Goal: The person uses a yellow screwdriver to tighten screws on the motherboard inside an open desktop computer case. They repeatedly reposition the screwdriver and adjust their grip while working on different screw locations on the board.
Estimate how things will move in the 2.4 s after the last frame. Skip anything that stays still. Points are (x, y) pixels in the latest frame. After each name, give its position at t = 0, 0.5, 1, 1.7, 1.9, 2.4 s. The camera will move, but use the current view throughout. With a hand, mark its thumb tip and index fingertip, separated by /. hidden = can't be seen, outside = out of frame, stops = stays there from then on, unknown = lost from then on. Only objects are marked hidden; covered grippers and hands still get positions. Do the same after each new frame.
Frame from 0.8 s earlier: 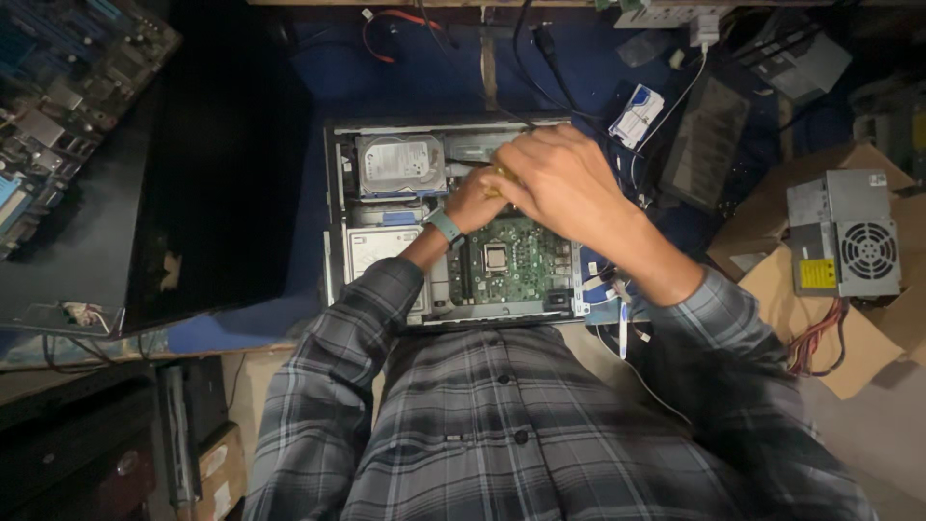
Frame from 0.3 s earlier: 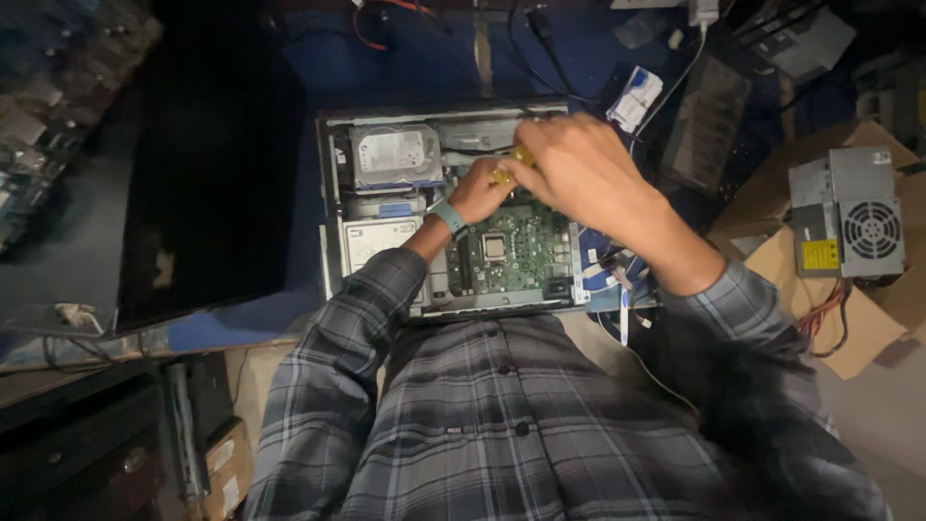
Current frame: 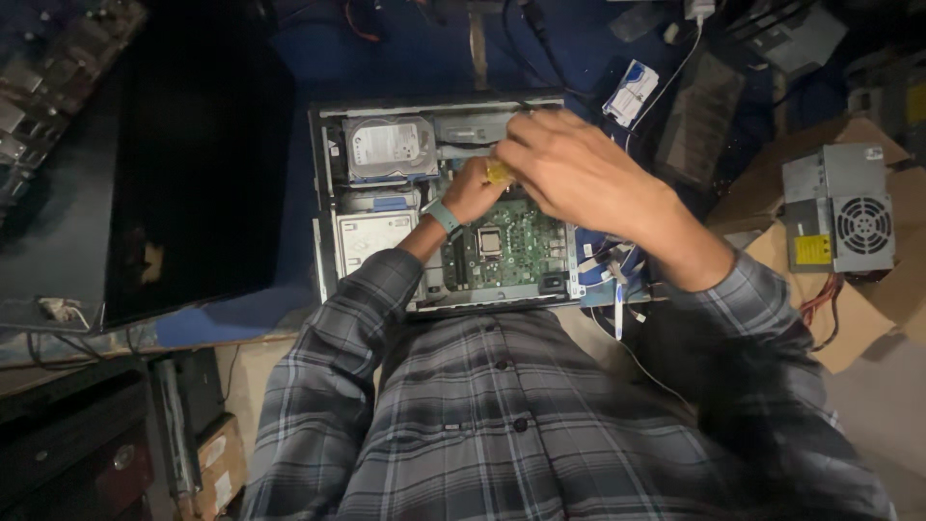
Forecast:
right hand: (515, 179)/(514, 158) (512, 181)/(508, 156) (509, 183)/(509, 150) (483, 190)/(485, 140) (486, 171)/(500, 146) (489, 150)/(486, 160)

